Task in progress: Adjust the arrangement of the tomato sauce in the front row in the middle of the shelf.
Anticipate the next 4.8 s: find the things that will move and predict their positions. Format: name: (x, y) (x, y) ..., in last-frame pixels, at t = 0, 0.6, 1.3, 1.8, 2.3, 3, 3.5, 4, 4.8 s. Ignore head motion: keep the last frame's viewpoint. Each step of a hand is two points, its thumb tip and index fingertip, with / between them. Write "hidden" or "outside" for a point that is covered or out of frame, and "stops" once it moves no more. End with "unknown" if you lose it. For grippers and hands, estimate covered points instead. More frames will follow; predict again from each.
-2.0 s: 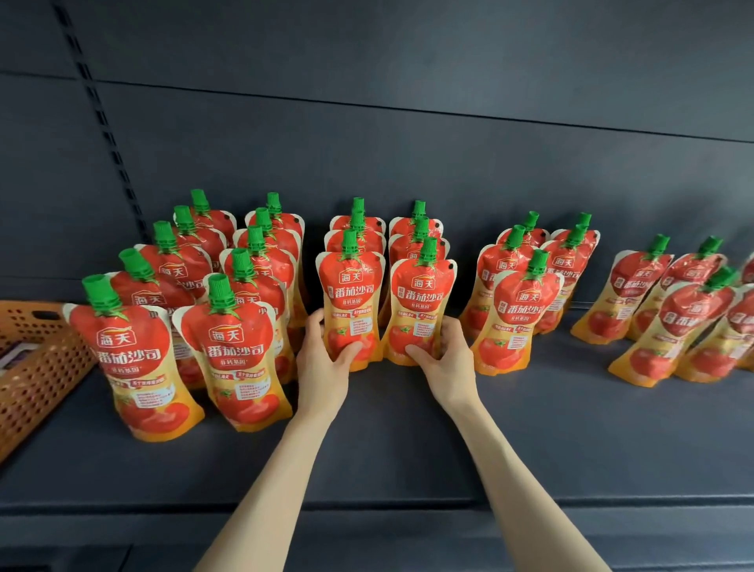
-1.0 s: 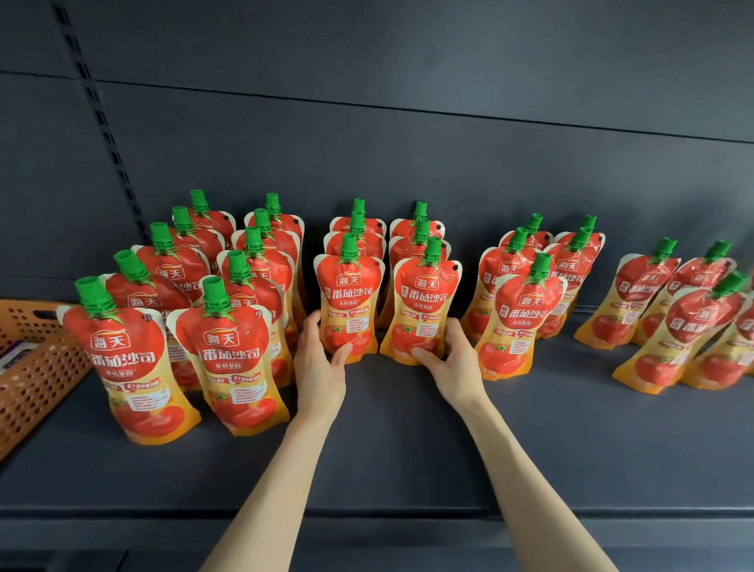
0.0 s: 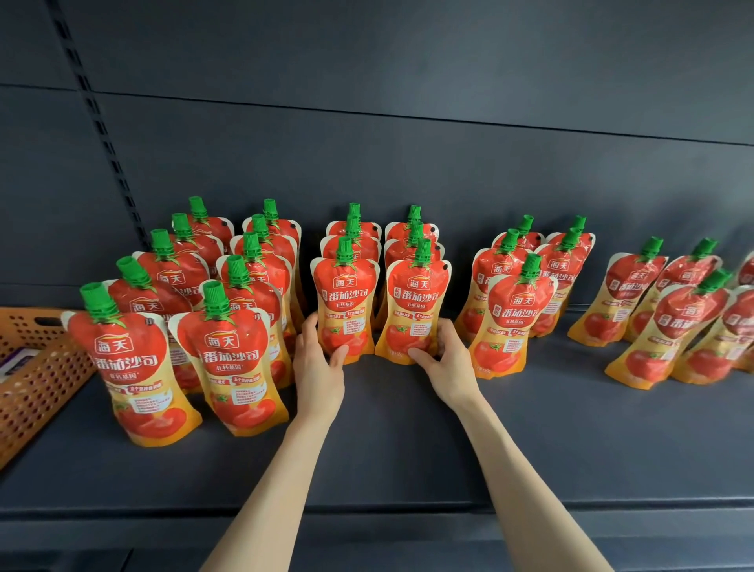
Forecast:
red tomato sauce pouch with green cap: (345, 307) (345, 282) stops
red tomato sauce pouch with green cap: (413, 308) (417, 284) stops
red tomato sauce pouch with green cap: (511, 322) (511, 322) (512, 320) (576, 346) (541, 363) (346, 351) (345, 344) (345, 335) (344, 335)
red tomato sauce pouch with green cap: (664, 335) (664, 335) (664, 335) (670, 330) (599, 349) (418, 351) (417, 344) (416, 338) (415, 338)
left hand: (346, 343)/(319, 313) (360, 362)/(341, 337) (530, 338)/(488, 319) (588, 356)/(557, 339) (541, 369)/(518, 349) (358, 366)/(346, 345) (356, 377)/(325, 345) (350, 369)/(317, 335) (345, 371)/(314, 340)
right hand: (412, 345)/(423, 321) (430, 363)/(439, 343) (670, 361)/(683, 349) (662, 340)/(681, 321) (591, 358)/(588, 348) (409, 358)/(413, 345) (403, 383)/(428, 354) (402, 377)/(426, 346) (404, 377)/(423, 352)

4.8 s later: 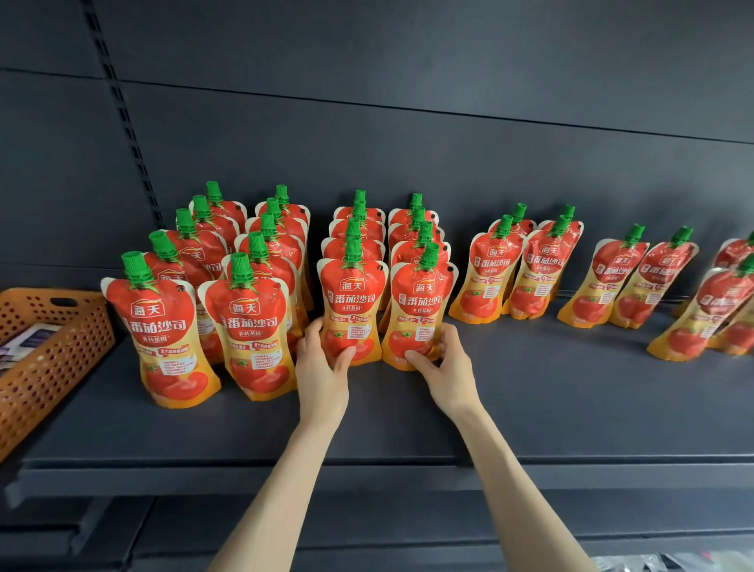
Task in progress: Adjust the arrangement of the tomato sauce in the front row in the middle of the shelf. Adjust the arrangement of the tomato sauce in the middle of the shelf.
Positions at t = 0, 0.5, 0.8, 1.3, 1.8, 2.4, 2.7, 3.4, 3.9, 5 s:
red tomato sauce pouch with green cap: (352, 309) (352, 308) (353, 285) stops
red tomato sauce pouch with green cap: (417, 313) (417, 313) (423, 290) stops
red tomato sauce pouch with green cap: (487, 276) (487, 276) (487, 276) (487, 276) (487, 276) (505, 284) (538, 308) (380, 400) (353, 352) (350, 341)
red tomato sauce pouch with green cap: (540, 272) (540, 272) (540, 272) (540, 272) (540, 272) (546, 282) (577, 302) (465, 390) (422, 350) (425, 339)
left hand: (352, 343)/(324, 315) (353, 344)/(323, 316) (366, 368)/(329, 331) (508, 364)/(512, 355) (508, 299)/(463, 275) (514, 296)/(497, 292) (551, 323)/(533, 306) (390, 416)/(385, 404) (360, 366)/(349, 342) (352, 375)/(328, 341)
right hand: (407, 349)/(424, 327) (411, 349)/(426, 328) (432, 360)/(447, 333) (567, 352)/(559, 348) (557, 288)/(560, 275) (543, 295)/(542, 282) (575, 315)/(574, 310) (464, 408)/(457, 398) (418, 369)/(416, 357) (415, 376)/(433, 351)

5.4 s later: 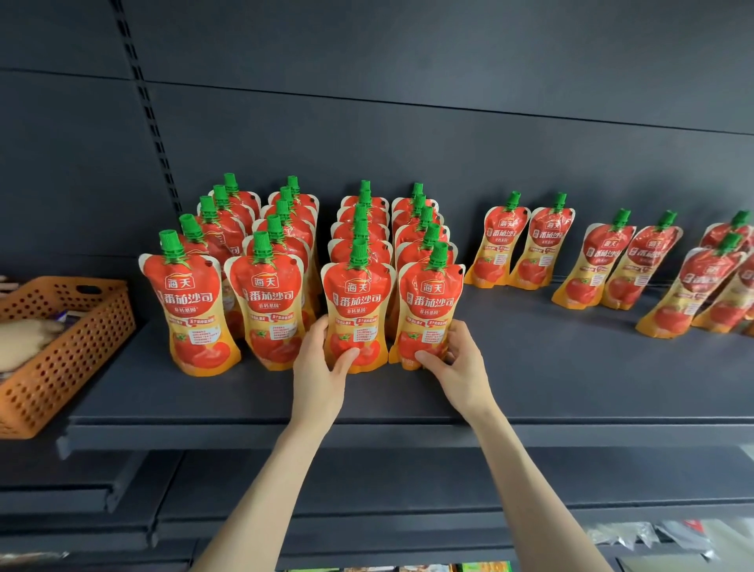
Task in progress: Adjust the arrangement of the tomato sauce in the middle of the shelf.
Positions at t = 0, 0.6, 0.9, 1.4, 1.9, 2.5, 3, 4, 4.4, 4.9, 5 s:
red tomato sauce pouch with green cap: (498, 245) (498, 245) (498, 245) (498, 245) (498, 245) (498, 245) (498, 245) (468, 255) (465, 249) stops
red tomato sauce pouch with green cap: (543, 246) (543, 246) (543, 246) (543, 246) (543, 246) (543, 246) (543, 246) (513, 254) (516, 251) stops
left hand: (359, 344)/(333, 314) (358, 345)/(334, 313) (359, 345)/(332, 311) (360, 346)/(329, 315) (462, 371)/(457, 366) (590, 328)/(589, 325) (511, 227)/(480, 217) (485, 258)/(463, 251) (473, 265)/(456, 258) (467, 267)/(449, 254) (466, 268)/(447, 253)
right hand: (416, 349)/(430, 326) (415, 350)/(431, 326) (413, 351)/(431, 326) (418, 343)/(437, 321) (529, 355)/(525, 348) (644, 314)/(635, 309) (564, 216)/(569, 194) (513, 248)/(531, 228) (512, 271)/(522, 258) stops

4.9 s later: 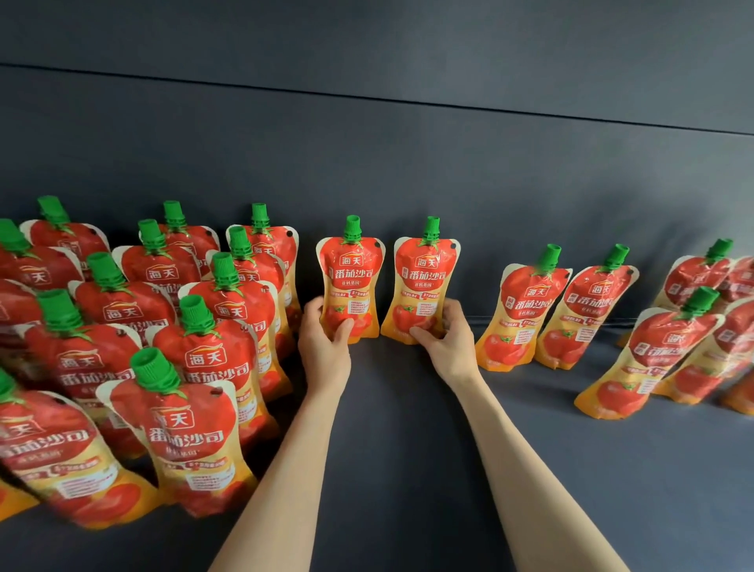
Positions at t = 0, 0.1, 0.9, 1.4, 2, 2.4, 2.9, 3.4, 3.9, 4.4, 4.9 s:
red tomato sauce pouch with green cap: (350, 284) (350, 283) (348, 283) (349, 283) (351, 265) stops
red tomato sauce pouch with green cap: (421, 287) (421, 285) (423, 286) (424, 285) (430, 263) stops
red tomato sauce pouch with green cap: (522, 316) (522, 316) (522, 316) (522, 316) (522, 316) (522, 316) (531, 341) (490, 384) (376, 343) (358, 327) (352, 313)
red tomato sauce pouch with green cap: (646, 362) (646, 362) (646, 362) (646, 362) (646, 362) (646, 362) (649, 361) (565, 369) (450, 343) (434, 327) (425, 311)
left hand: (350, 317)/(329, 298) (349, 318)/(326, 296) (343, 320)/(321, 294) (345, 318)/(318, 293) (411, 336)/(405, 320) (549, 323)/(487, 292) (546, 343)/(529, 336) (500, 384)/(479, 369) (374, 348)/(363, 338) (370, 360)/(334, 333) (360, 344)/(326, 322)
right hand: (413, 325)/(428, 304) (413, 324)/(428, 304) (412, 324)/(427, 301) (414, 325)/(435, 297) (498, 350)/(495, 338) (682, 364)/(715, 343) (636, 364)/(639, 347) (558, 366)/(558, 355) (444, 342)/(443, 328) (418, 362)/(437, 332) (415, 347)/(430, 322)

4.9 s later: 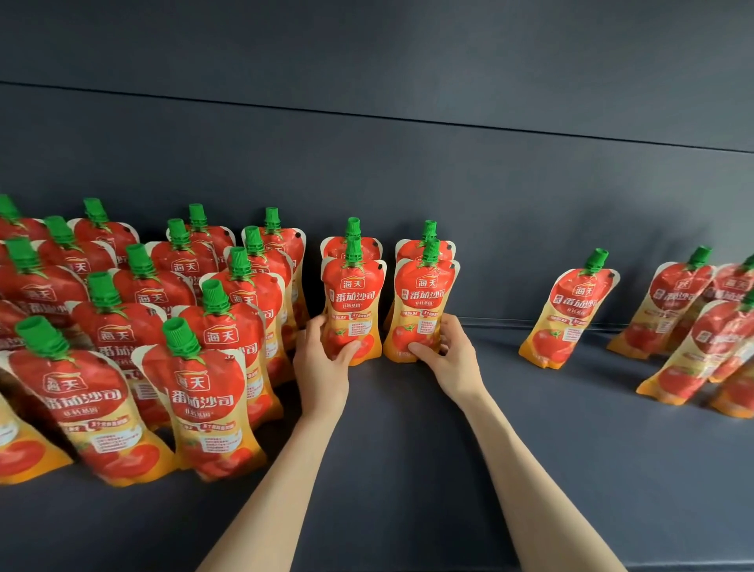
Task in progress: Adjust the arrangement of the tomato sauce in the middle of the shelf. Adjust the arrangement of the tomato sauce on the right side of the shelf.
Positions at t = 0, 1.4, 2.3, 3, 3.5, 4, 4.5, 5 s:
red tomato sauce pouch with green cap: (352, 308) (349, 306) (349, 306) (347, 273) stops
red tomato sauce pouch with green cap: (419, 308) (418, 307) (418, 307) (425, 286) stops
red tomato sauce pouch with green cap: (700, 350) (700, 350) (700, 350) (700, 350) (700, 350) (700, 350) (698, 348) (747, 392)
red tomato sauce pouch with green cap: (740, 387) (740, 387) (740, 387) (740, 387) (740, 387) (740, 387) (751, 360) (749, 382)
left hand: (359, 337)/(328, 316) (354, 339)/(328, 318) (353, 338)/(327, 318) (372, 371)/(355, 345) (663, 526)/(664, 503) outside (736, 370)/(672, 334) outside/(751, 387)
right hand: (410, 341)/(424, 319) (414, 343)/(426, 321) (414, 342)/(426, 320) (451, 366)/(459, 344) outside/(741, 501) outside outside outside

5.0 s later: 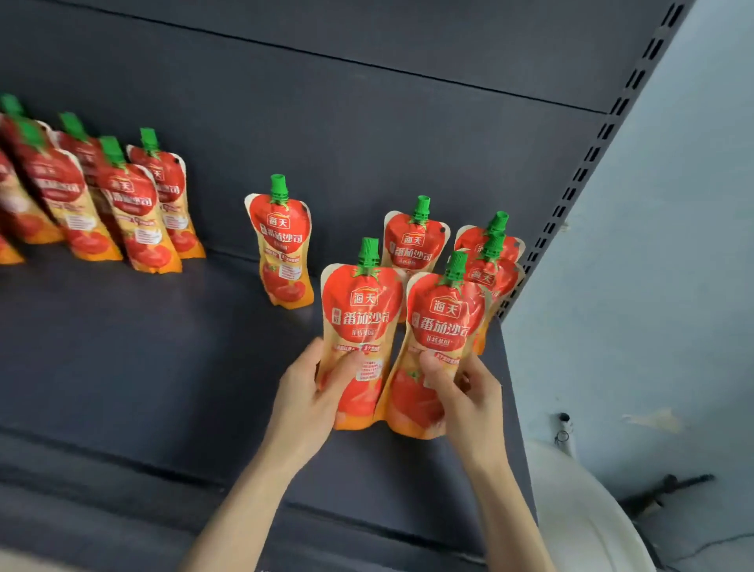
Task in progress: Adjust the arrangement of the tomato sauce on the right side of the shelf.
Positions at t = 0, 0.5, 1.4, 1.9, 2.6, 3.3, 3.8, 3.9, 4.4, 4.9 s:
red tomato sauce pouch with green cap: (357, 343) outside outside (30, 227) (37, 219) (33, 218) (35, 217) (35, 217) (36, 217) (5, 212)
red tomato sauce pouch with green cap: (434, 353) (87, 428) (0, 266) (88, 240) (111, 233) (111, 235) (114, 234) (115, 235) (112, 235) (107, 233)
left hand: (361, 353)/(361, 339) outside outside (27, 253)/(35, 230) (45, 255)/(28, 221) (39, 252)/(34, 221) (41, 253)/(36, 219) (41, 253)/(37, 219) (41, 256)/(34, 218) outside/(6, 244)
right hand: (424, 357)/(424, 355) (77, 417)/(86, 422) outside/(7, 270) (74, 268)/(91, 247) (91, 272)/(120, 252) (92, 271)/(123, 254) (95, 272)/(129, 255) (94, 271)/(130, 255) (92, 272)/(129, 256) (99, 299)/(131, 284)

